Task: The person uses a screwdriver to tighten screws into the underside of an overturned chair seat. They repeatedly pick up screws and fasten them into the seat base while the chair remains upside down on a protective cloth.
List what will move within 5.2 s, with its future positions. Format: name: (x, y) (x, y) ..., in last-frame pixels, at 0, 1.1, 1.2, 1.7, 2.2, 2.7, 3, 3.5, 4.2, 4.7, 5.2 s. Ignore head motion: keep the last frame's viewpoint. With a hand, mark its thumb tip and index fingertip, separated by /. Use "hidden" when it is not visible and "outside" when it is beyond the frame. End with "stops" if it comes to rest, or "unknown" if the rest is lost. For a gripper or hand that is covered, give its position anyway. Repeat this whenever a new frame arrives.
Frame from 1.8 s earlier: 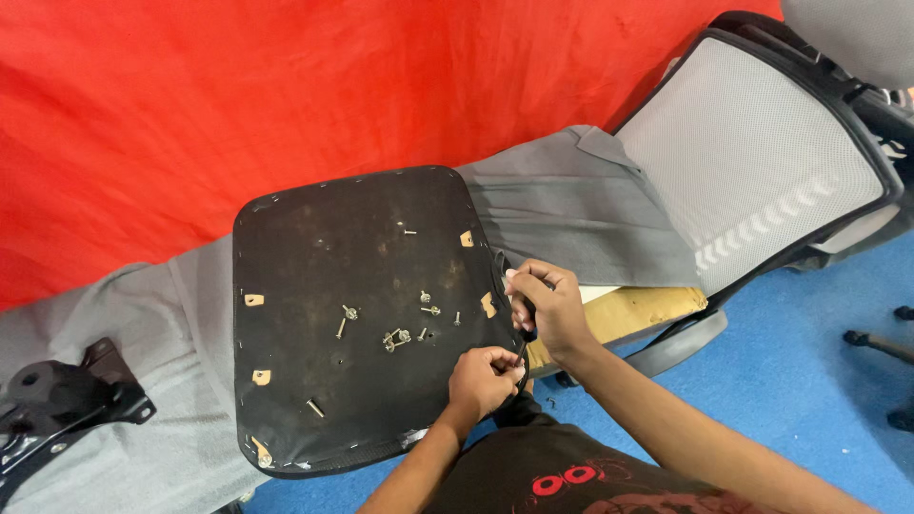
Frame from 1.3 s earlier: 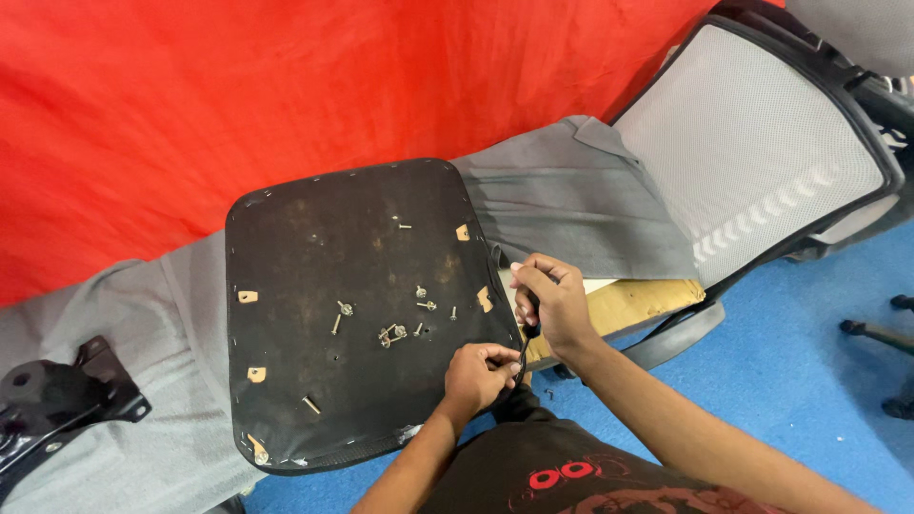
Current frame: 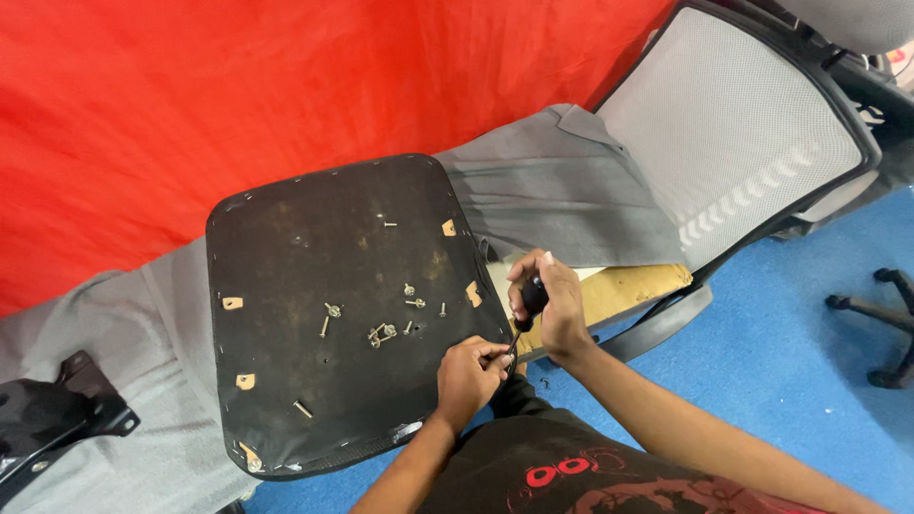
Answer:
black-handled screwdriver: (526, 320) (526, 318) (526, 319) (529, 317) (526, 317) (516, 324) (512, 324) (501, 314) (522, 319) (520, 319) (515, 321)
left hand: (509, 357)/(509, 351) (512, 362)/(511, 357) (513, 362)/(511, 357) (513, 360)/(510, 354) (513, 360)/(503, 357) (510, 361)/(498, 362) (504, 359)/(495, 358) (501, 354)/(490, 355) (513, 360)/(499, 365) (510, 367)/(501, 368) (511, 378)/(503, 372)
right hand: (551, 256)/(517, 281) (519, 273)/(528, 278) (524, 275)/(528, 278) (541, 260)/(525, 274) (544, 260)/(523, 275) (524, 275)/(501, 279) (525, 274)/(503, 288) (497, 267)/(477, 283) (490, 281)/(490, 293) (516, 266)/(479, 286) (491, 291)/(491, 289)

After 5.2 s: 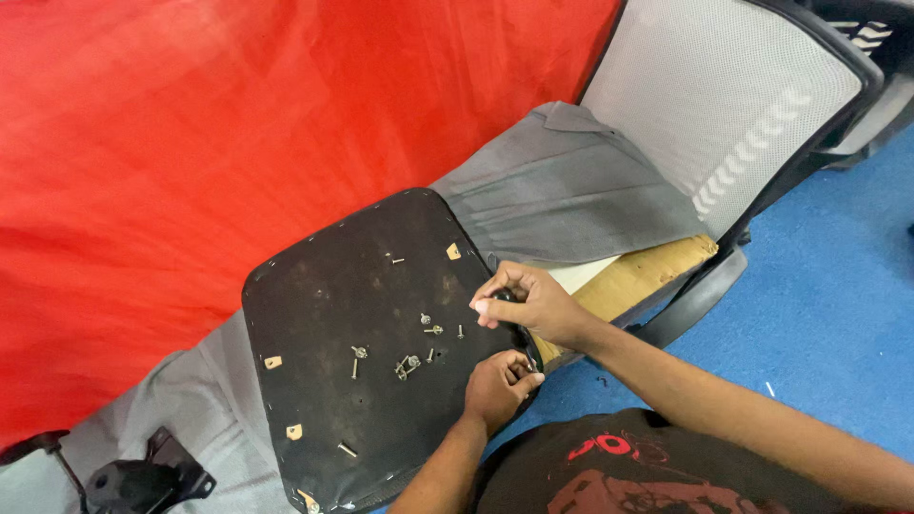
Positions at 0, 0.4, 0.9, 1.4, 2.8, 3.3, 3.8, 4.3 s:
black-handled screwdriver: (517, 328) (529, 306) (537, 316) (535, 314) (515, 325) stops
left hand: (540, 379)/(531, 374) (530, 372)/(524, 363) (530, 366)/(524, 362) stops
right hand: (488, 306)/(489, 303) (525, 249)/(531, 261) (522, 258)/(527, 280) (528, 251)/(525, 287) (495, 285)/(499, 299) (492, 288)/(498, 300) (497, 283)/(497, 310) (491, 306)/(501, 320)

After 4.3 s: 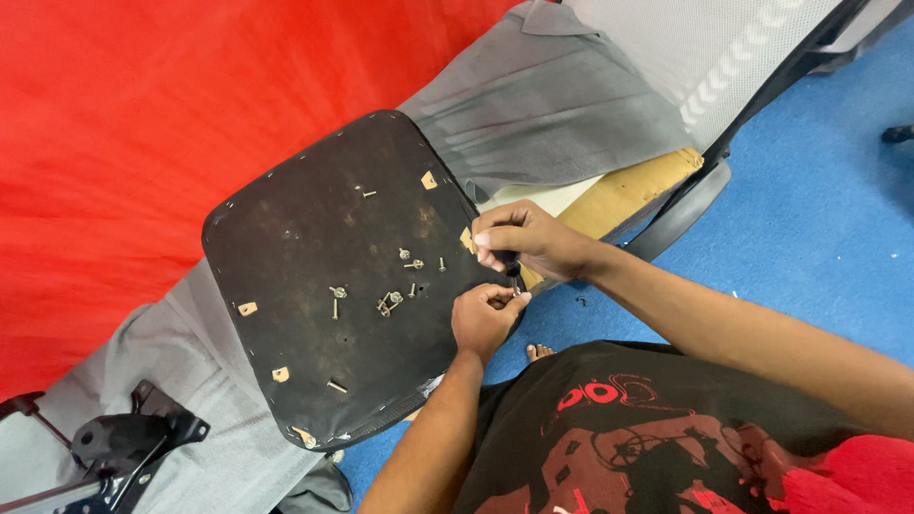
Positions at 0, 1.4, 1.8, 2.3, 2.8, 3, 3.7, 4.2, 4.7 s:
right hand: (481, 244)/(492, 260) (488, 250)/(472, 265) (485, 248)/(461, 260) (484, 266)/(460, 267) (485, 234)/(463, 247) (478, 242)/(463, 245) (476, 266)/(480, 253) (494, 262)/(473, 270) (487, 226)/(465, 240)

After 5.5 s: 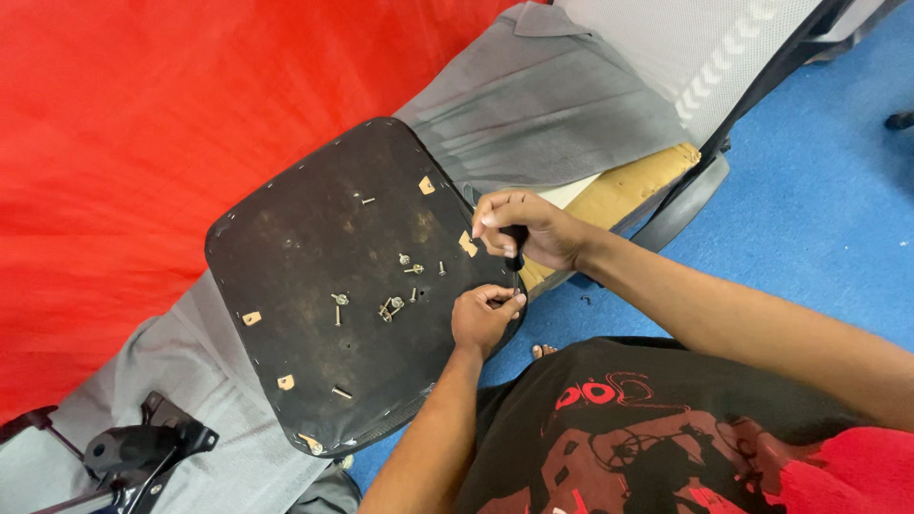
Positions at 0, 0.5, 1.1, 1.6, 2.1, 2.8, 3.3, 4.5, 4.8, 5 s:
right hand: (488, 219)/(483, 236) (489, 216)/(478, 247) (505, 232)/(505, 257) (517, 254)/(502, 256) (517, 253)/(503, 273) (489, 265)/(486, 257) (501, 269)/(484, 268) (490, 258)/(485, 263) (489, 249)/(468, 249) (492, 254)/(460, 260)

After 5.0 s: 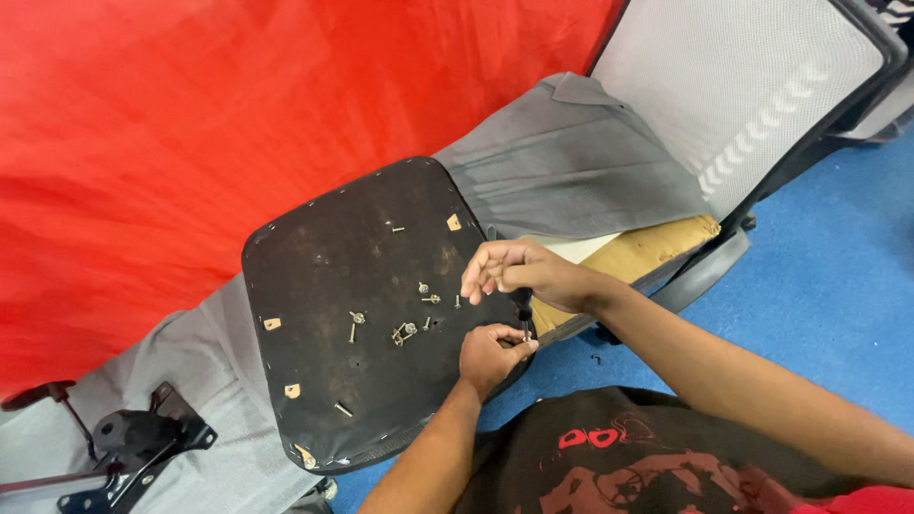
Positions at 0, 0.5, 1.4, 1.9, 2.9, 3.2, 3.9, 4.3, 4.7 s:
black-handled screwdriver: (524, 308) (517, 319) (512, 322) (510, 305) (472, 320) (473, 328) (491, 327) (501, 326) (502, 317)
left hand: (536, 345)/(528, 339) (533, 350)/(526, 342) (527, 347)/(518, 340) (524, 346)/(517, 336) (524, 347)/(511, 340) (524, 345)/(513, 343) (518, 336)/(506, 319) (527, 341)/(511, 344) (531, 345)/(527, 339)
right hand: (505, 288)/(475, 289) (477, 281)/(468, 293) (474, 276)/(456, 283) (498, 261)/(482, 263) (463, 342)/(445, 336) (444, 310)/(455, 337) (461, 297)/(467, 332) (478, 291)/(481, 326) (486, 278)/(483, 312)

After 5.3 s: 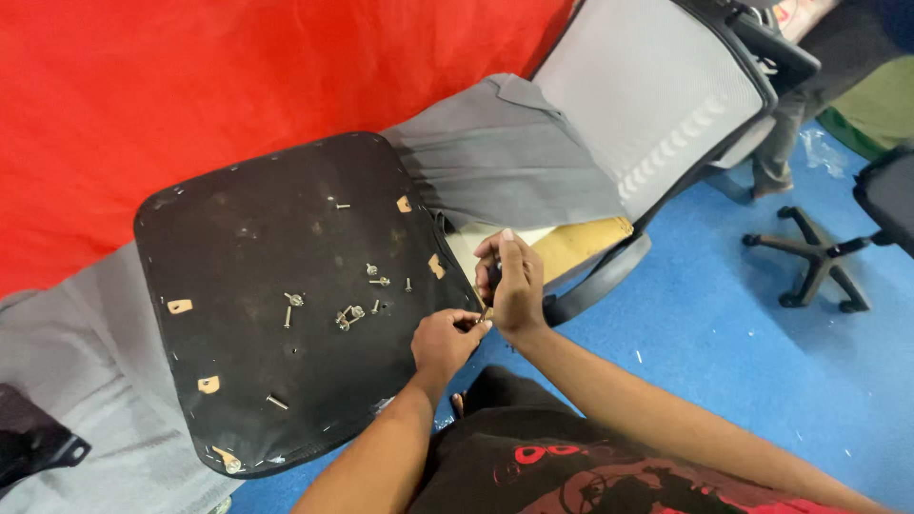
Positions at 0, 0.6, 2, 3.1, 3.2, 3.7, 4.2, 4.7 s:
black-handled screwdriver: (494, 283) (498, 288) (480, 310) (496, 298) (499, 294) (495, 297) (489, 304) (485, 287)
right hand: (511, 236)/(483, 257) (532, 225)/(502, 245) (498, 329)/(469, 320) (463, 242)/(461, 277) (470, 227)/(469, 258) (481, 242)/(487, 258) (479, 251)/(487, 268) (465, 248)/(475, 254)

